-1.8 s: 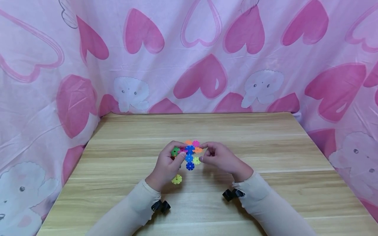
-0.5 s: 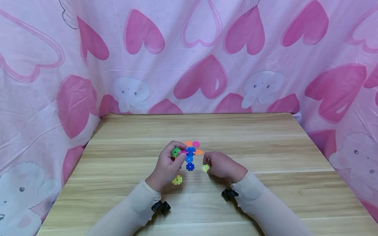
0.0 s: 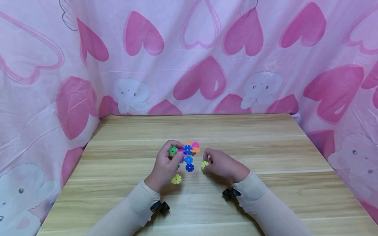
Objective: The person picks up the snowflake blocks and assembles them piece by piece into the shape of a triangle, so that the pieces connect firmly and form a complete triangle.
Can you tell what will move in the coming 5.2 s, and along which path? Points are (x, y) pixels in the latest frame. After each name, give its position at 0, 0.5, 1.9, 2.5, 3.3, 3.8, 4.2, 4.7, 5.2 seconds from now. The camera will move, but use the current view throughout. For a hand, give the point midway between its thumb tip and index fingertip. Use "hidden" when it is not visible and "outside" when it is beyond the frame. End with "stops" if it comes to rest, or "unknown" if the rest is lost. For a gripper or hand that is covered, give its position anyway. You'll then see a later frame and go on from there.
yellow snowflake block: (205, 165) (203, 146) (203, 147) (200, 145) stops
dark blue snowflake block: (190, 167) (190, 167) (190, 167) (190, 167) (193, 168) (200, 172) (202, 174) (204, 149) (208, 143)
right hand: (204, 167) (203, 146) (202, 147) (200, 146) (196, 174) (200, 175) (204, 176) (204, 150) (207, 144)

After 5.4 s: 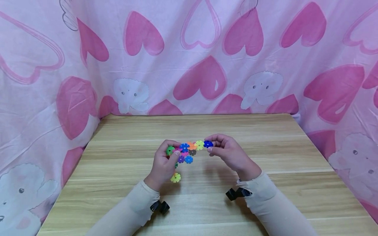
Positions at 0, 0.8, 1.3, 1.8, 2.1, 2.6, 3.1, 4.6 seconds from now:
multicolored snowflake block assembly: (180, 151) (181, 151) (182, 152) (182, 152) (182, 152) (184, 152) (185, 151) (181, 161)
yellow snowflake block: (200, 145) (201, 146) (202, 146) (202, 148) (202, 150) (204, 150) (205, 148) (200, 159)
dark blue snowflake block: (209, 144) (209, 145) (210, 146) (210, 148) (211, 149) (211, 150) (212, 146) (207, 156)
left hand: (180, 149) (182, 151) (182, 149) (183, 150) (183, 149) (185, 150) (183, 146) (173, 140)
right hand: (207, 145) (207, 147) (207, 144) (203, 147) (198, 151) (199, 152) (199, 148) (194, 158)

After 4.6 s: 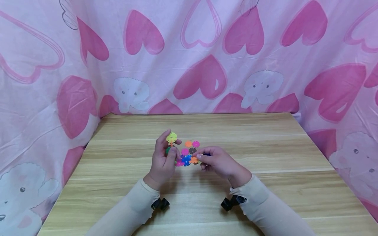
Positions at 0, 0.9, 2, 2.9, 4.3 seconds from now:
multicolored snowflake block assembly: (182, 160) (182, 164) (184, 166) (183, 164) (185, 169)
yellow snowflake block: (200, 158) (200, 168) (201, 170) (200, 167) (203, 176)
dark blue snowflake block: (207, 155) (207, 169) (209, 172) (207, 168) (210, 178)
left hand: (174, 139) (177, 138) (178, 139) (176, 139) (186, 147)
right hand: (195, 158) (201, 151) (199, 147) (200, 144) (190, 150)

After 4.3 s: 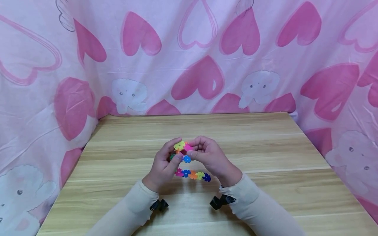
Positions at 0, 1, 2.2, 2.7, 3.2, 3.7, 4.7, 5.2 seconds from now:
dark blue snowflake block: (207, 178) (203, 174) (204, 172) (204, 172) (205, 174) (203, 173) stops
pink snowflake block: (189, 147) (183, 144) (181, 144) (181, 144) (182, 145) (180, 150) (177, 147) (177, 147)
light blue snowflake block: (187, 159) (187, 159) (200, 162) (192, 152) (191, 146) (188, 150) (184, 146) (184, 147)
left hand: (184, 147) (178, 143) (175, 143) (175, 144) (176, 145) (181, 149) (177, 145) (177, 145)
right hand: (188, 150) (192, 153) (200, 166) (195, 152) (192, 147) (190, 151) (192, 147) (191, 154)

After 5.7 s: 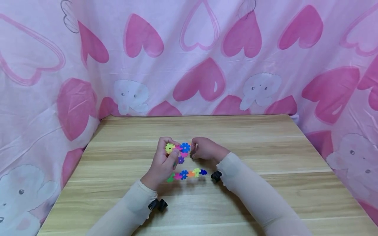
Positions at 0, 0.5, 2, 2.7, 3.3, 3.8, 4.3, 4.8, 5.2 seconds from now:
light blue snowflake block: (185, 148) (182, 146) (184, 149) (182, 145) (181, 144) stops
brown snowflake block: (193, 155) (195, 149) (193, 148) (191, 145) (189, 144) stops
orange snowflake block: (188, 146) (188, 146) (188, 146) (188, 146) (188, 146) (189, 148) (192, 147) (195, 141) (200, 142)
right hand: (193, 155) (193, 149) (191, 150) (196, 140) (189, 144) (188, 148) (193, 151) (195, 142) (200, 142)

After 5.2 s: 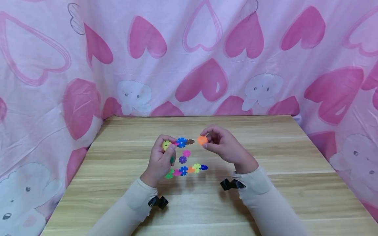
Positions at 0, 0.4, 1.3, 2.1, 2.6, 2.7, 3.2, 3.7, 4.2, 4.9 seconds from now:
pink snowflake block: (187, 153) (187, 153) (187, 153) (187, 153) (187, 153) (187, 153) (189, 156) (191, 155) (195, 148) (209, 141)
right hand: (202, 141) (201, 143) (198, 144) (196, 144) (188, 154) (187, 155) (190, 157) (191, 157) (195, 149) (207, 143)

